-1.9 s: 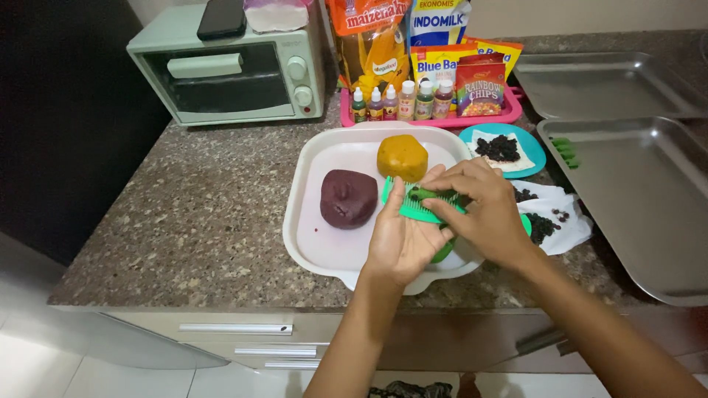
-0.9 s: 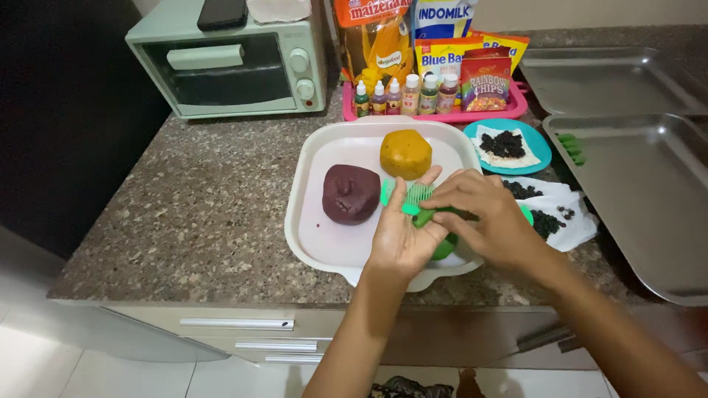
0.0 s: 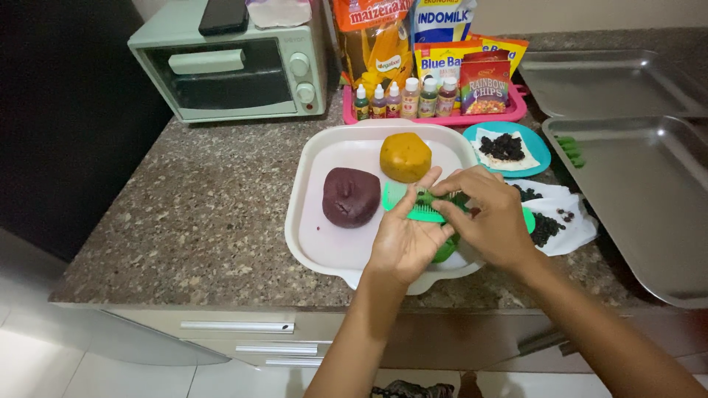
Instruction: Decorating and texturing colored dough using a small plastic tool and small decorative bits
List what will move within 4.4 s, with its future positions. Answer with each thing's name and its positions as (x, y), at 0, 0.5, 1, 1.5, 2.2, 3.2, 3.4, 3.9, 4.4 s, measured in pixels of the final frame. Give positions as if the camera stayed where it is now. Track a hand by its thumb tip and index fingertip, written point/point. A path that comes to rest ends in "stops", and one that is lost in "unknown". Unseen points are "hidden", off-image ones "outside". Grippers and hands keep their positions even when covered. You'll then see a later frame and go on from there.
green plastic comb: (445, 212) (455, 213) (456, 211) (456, 210) (454, 208) (430, 189) (423, 187) stops
small green dough piece: (427, 198) (488, 163) (585, 164) (578, 172) (578, 170) (588, 175) stops
left hand: (411, 183)/(438, 167) (409, 179)/(445, 168) (415, 178)/(456, 168) (417, 178)/(457, 167) (412, 177)/(452, 163) (382, 174)/(411, 151) (375, 176)/(400, 152) (374, 178)/(397, 154) (380, 180)/(404, 157)
right hand: (434, 201)/(432, 195) (490, 171)/(497, 152) (595, 169)/(594, 160) (584, 175)/(582, 165) (579, 176)/(584, 168) (586, 144)/(582, 145) (503, 197)/(495, 195) (462, 227)/(446, 218) (471, 235)/(454, 237)

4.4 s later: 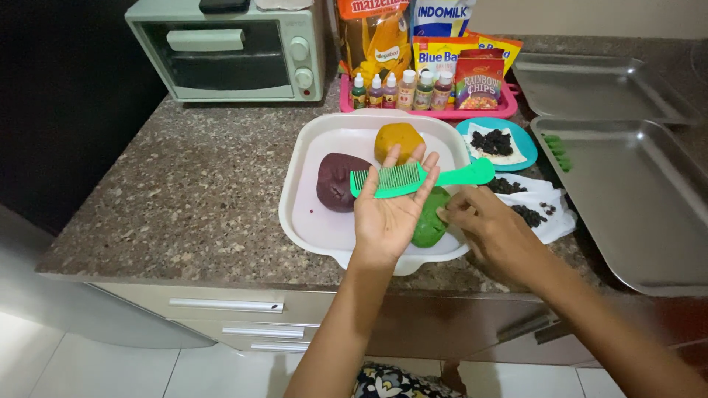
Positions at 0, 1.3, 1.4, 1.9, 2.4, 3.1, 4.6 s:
left hand: (373, 166)/(398, 146) (374, 171)/(400, 150) (375, 172)/(400, 150) (375, 172)/(400, 152) (376, 171)/(400, 151) (372, 171)/(397, 150) (389, 168)/(409, 148)
right hand: (458, 222)/(442, 223) (466, 221)/(442, 212) (464, 223)/(444, 215) (464, 231)/(455, 229) (456, 242)/(454, 220) (460, 218)/(457, 214) (442, 210)/(415, 207)

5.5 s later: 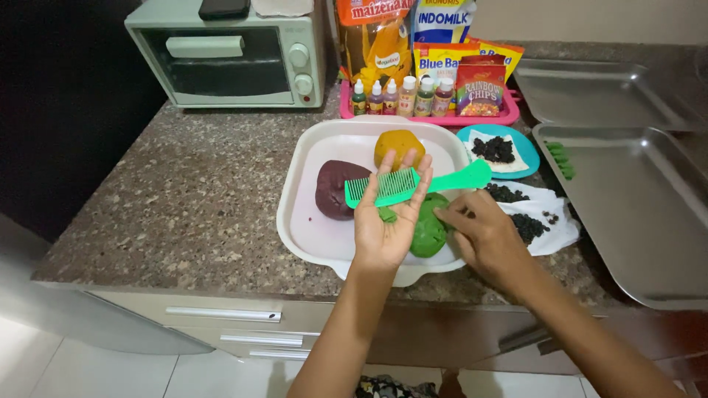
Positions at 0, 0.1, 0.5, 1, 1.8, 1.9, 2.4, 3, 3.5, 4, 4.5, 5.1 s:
left hand: (373, 173)/(390, 152) (373, 172)/(391, 151) (373, 171)/(391, 150) (374, 172)/(394, 151) (382, 171)/(403, 150) (383, 171)/(405, 150) (389, 168)/(416, 149) (382, 168)/(419, 150) (363, 172)/(388, 151) stops
right hand: (454, 223)/(437, 216) (454, 221)/(438, 218) (458, 231)/(457, 242) (459, 217)/(437, 213) (421, 220)/(404, 208) (406, 222)/(392, 211) (401, 225)/(407, 223) (399, 223)/(389, 215) (461, 212)/(451, 204) (461, 216)/(444, 214) (469, 220)/(456, 214) (451, 221)/(446, 216)

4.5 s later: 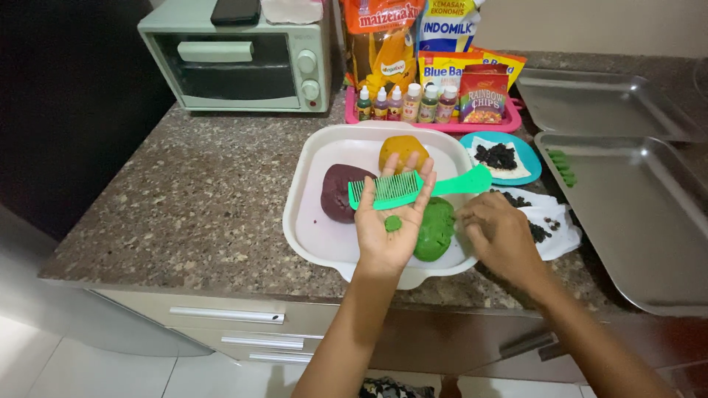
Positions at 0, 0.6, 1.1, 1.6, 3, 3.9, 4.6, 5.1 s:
green plastic comb: (415, 190) (415, 189) (418, 193) (419, 194) (412, 194) (438, 198) (434, 197) (441, 203)
left hand: (368, 176)/(393, 156) (368, 177)/(394, 156) (372, 176)/(400, 157) (379, 173)/(410, 155) (379, 172)/(409, 156) (371, 176)/(413, 157) (376, 220)/(392, 162) (353, 215)/(352, 161)
right hand: (470, 225)/(457, 219) (453, 226)/(448, 221) (396, 231)/(391, 227) (404, 224)/(402, 224) (404, 198)/(399, 162) (363, 223)/(357, 157) (417, 225)/(402, 176) (354, 194)/(354, 138)

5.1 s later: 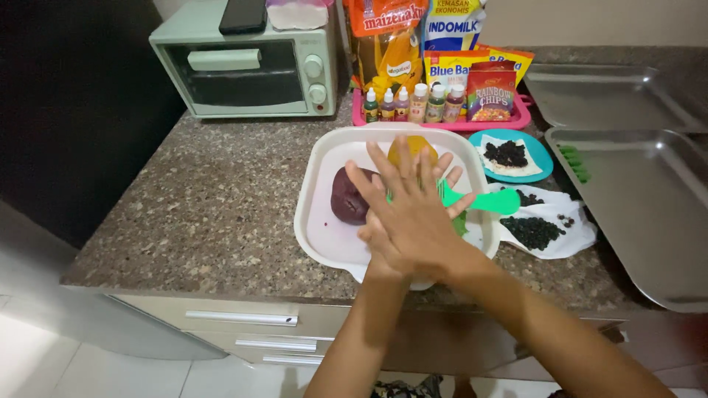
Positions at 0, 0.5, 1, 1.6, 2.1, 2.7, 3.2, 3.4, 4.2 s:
green plastic comb: (449, 197) (429, 190) (424, 187) (388, 189) (435, 203) (436, 197) (436, 197) (414, 198) (445, 201)
small green dough piece: hidden (408, 218) (404, 210) hidden hidden (417, 182) (418, 187) (414, 188) (427, 182)
left hand: (361, 211)/(359, 158) (373, 170)/(409, 160) (366, 168)/(405, 148) (368, 166)/(415, 153) (395, 162)/(441, 155) (390, 158)/(416, 163) (395, 166)/(425, 153) (394, 165)/(438, 164) (411, 163)/(441, 159)
right hand: (362, 191)/(360, 135) (419, 153)/(427, 136) (407, 213)/(398, 203) (390, 152)/(393, 139) (409, 122)/(422, 122) (413, 194)/(411, 172) (408, 197)/(410, 180) (410, 152)/(407, 144) (427, 115)/(421, 124)

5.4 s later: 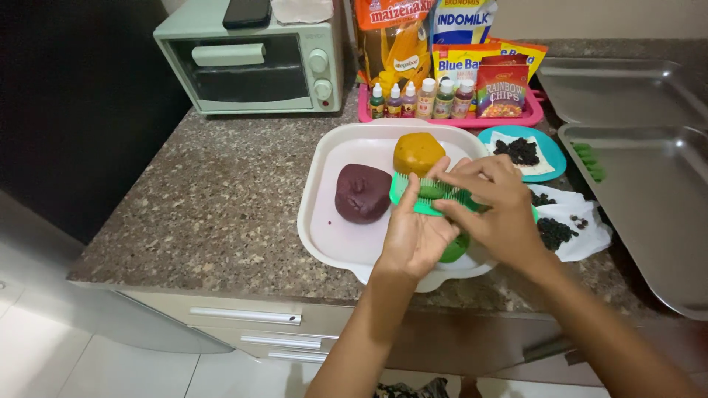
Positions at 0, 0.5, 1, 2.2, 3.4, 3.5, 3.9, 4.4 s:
left hand: (414, 173)/(446, 159) (413, 173)/(448, 160) (411, 176)/(441, 164) (421, 172)/(461, 164) (415, 173)/(453, 164) stops
right hand: (436, 201)/(438, 176) (440, 198)/(439, 185) (433, 200)/(436, 180) (534, 182)/(542, 178) (529, 251)/(529, 247) (523, 257)/(527, 252) (537, 250)/(529, 255) (524, 253)/(514, 254)

